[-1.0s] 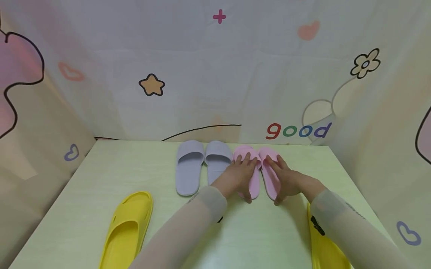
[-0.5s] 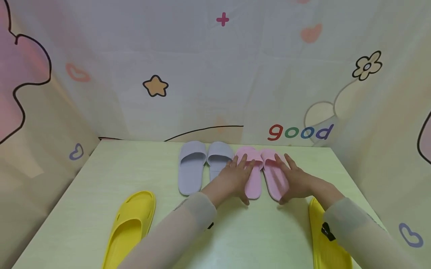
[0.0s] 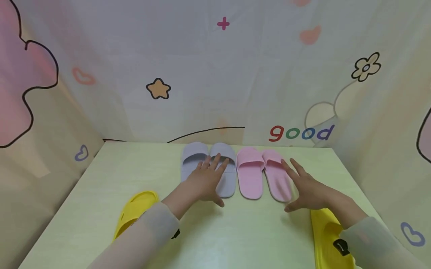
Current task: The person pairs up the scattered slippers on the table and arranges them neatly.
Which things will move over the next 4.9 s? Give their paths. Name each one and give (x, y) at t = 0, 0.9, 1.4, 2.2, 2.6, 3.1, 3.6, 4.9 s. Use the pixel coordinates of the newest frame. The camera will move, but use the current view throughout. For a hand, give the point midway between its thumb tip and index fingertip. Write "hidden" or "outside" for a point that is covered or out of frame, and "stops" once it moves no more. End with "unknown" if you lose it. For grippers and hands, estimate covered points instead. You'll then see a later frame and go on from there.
yellow slipper: (331, 241) (331, 241) (331, 241) (331, 241) (331, 235) (331, 234) (331, 233) (292, 227)
left hand: (227, 178) (170, 190) (159, 202) (158, 209) stops
right hand: (279, 180) (299, 193) (310, 201) (310, 208) (311, 210) (313, 209) (313, 208) (276, 205)

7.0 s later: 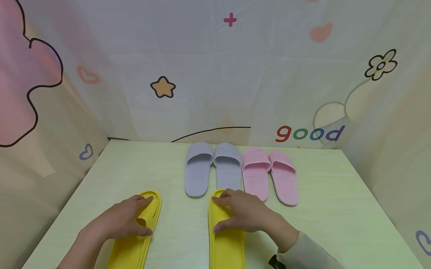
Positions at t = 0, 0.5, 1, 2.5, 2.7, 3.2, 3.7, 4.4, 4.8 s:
yellow slipper: (135, 235) (135, 235) (135, 235) (135, 235) (135, 235) (135, 235) (136, 232) (135, 225) (131, 222)
yellow slipper: (226, 234) (204, 236) (184, 237) (170, 237) (171, 238) (171, 237) (171, 236) (166, 229) (163, 224)
left hand: (160, 210) (160, 210) (160, 209) (157, 219) (156, 229) (157, 235) (158, 235) (152, 230) (147, 222)
right hand: (215, 209) (191, 212) (175, 214) (164, 221) (163, 232) (161, 244) (160, 243) (157, 236) (156, 231)

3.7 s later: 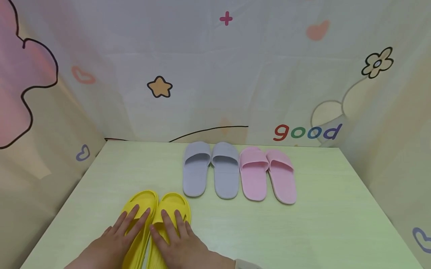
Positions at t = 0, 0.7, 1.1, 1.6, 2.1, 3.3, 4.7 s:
yellow slipper: (133, 233) (132, 226) (129, 222) (127, 215) (127, 206) (131, 190) hidden
yellow slipper: (168, 236) (164, 229) (160, 225) (158, 216) (156, 209) (157, 195) (162, 178)
left hand: (155, 236) (150, 231) (145, 223) (143, 214) (143, 205) (147, 189) unknown
right hand: (158, 243) (154, 237) (153, 232) unknown

